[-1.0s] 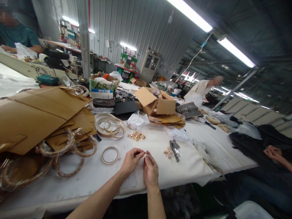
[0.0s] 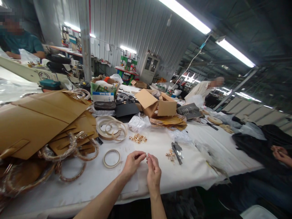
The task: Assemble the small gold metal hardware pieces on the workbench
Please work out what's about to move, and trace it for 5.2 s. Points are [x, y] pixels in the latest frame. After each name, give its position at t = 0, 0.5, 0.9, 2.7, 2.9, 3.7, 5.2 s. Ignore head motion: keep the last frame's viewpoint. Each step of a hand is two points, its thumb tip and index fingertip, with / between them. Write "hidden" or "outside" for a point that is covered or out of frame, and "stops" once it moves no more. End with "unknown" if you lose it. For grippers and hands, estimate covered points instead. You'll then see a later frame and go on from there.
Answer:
small gold hardware piece: [146, 157] [146, 157] [147, 158] [168, 146] stops
left hand: [146, 155]/[146, 155] [146, 157]/[147, 157] [146, 159]/[149, 159] [148, 164]/[151, 164] [147, 168]/[151, 166] [129, 168]/[133, 165] [118, 162]/[121, 163]
right hand: [150, 159]/[148, 155] [148, 160]/[147, 157] [151, 159]/[148, 157] [170, 146]/[169, 147] [167, 145]/[168, 146] [132, 159]/[131, 154] [123, 163]/[120, 163]

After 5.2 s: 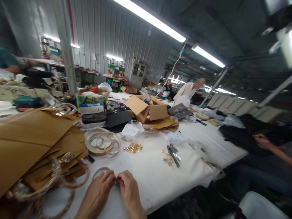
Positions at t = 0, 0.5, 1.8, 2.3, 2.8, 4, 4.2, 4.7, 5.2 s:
small gold hardware piece: hidden hidden hidden [146, 164] [148, 170] [149, 169] [148, 169] [147, 170] [145, 170]
left hand: [114, 180]/[117, 180] [115, 178]/[116, 180] [143, 152]/[144, 151] [146, 165]/[147, 165] [145, 174]/[148, 174] [147, 171]/[148, 170] [148, 171]/[147, 168] [148, 173]/[146, 168] [146, 172]/[145, 170]
right hand: [120, 180]/[117, 181] [118, 188]/[115, 187] [149, 172]/[147, 171] [154, 170]/[152, 169] [153, 168]/[151, 165] [154, 167]/[152, 165] [153, 169]/[150, 167] [150, 169]/[147, 169] [150, 169]/[146, 170]

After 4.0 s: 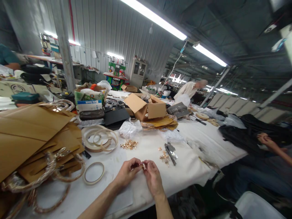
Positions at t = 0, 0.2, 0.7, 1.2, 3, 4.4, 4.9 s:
left hand: [141, 168]/[142, 167] [142, 168]/[141, 165] [142, 170]/[140, 165] [140, 168]/[140, 166] [135, 163]/[137, 169] [100, 179]/[105, 178] [103, 179]/[106, 181]
right hand: [148, 164]/[146, 162] [148, 165]/[145, 164] [144, 166]/[141, 166] [144, 165]/[141, 167] [151, 160]/[151, 160] [108, 180]/[105, 180] [109, 180]/[105, 181]

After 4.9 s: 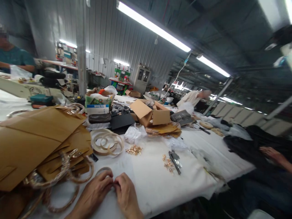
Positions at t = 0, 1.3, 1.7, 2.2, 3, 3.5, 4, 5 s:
small gold hardware piece: hidden hidden [143, 151] [145, 168] [147, 169] [147, 169] [146, 174] [146, 174]
left hand: [112, 183]/[115, 185] [141, 151]/[144, 151] [143, 149]/[145, 149] [146, 167]/[145, 165] [147, 169]/[147, 169] [147, 170]/[148, 170] [147, 169]/[147, 169] [149, 174]/[144, 175]
right hand: [118, 184]/[114, 185] [150, 175]/[148, 176] [150, 175]/[148, 175] [154, 172]/[153, 172] [149, 173]/[148, 172] [149, 173]/[148, 170] unknown

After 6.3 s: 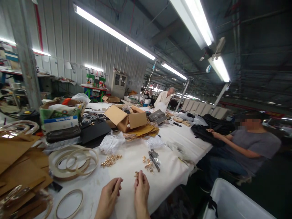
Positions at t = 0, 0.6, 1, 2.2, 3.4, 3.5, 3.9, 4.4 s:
thin tape roll: [69, 204] [69, 204] [69, 204] [68, 201] [66, 197] [67, 201] stops
small gold hardware piece: [136, 175] [146, 157] hidden hidden hidden hidden hidden hidden
left hand: [122, 180]/[123, 183] [123, 181]/[123, 190] [116, 186]/[121, 184] [74, 213]/[84, 209] [77, 206]/[84, 193] [81, 202]/[81, 183] [114, 169]/[118, 162] [122, 161]/[124, 158]
right hand: [141, 171]/[137, 176] [147, 154]/[149, 153] [132, 173]/[135, 170] [85, 212]/[81, 210] [111, 196]/[109, 199] [126, 188]/[125, 191] [123, 190]/[122, 193] unknown

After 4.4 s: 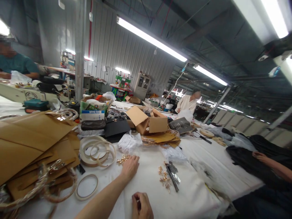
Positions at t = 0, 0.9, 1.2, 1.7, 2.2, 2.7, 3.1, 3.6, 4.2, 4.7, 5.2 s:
small gold hardware piece: hidden [138, 187] [140, 191] [140, 192] [141, 193] [140, 192] [141, 192] [139, 191] [139, 194] [139, 196] hidden
left hand: [137, 164]/[139, 161] [136, 193]/[138, 194] [136, 196]/[139, 198] [138, 200]/[141, 202] [139, 200]/[141, 203] [139, 199]/[140, 202] [138, 194]/[140, 194] [138, 192]/[140, 191] [138, 196]/[141, 191] [138, 190]/[139, 197] [136, 188]/[134, 198]

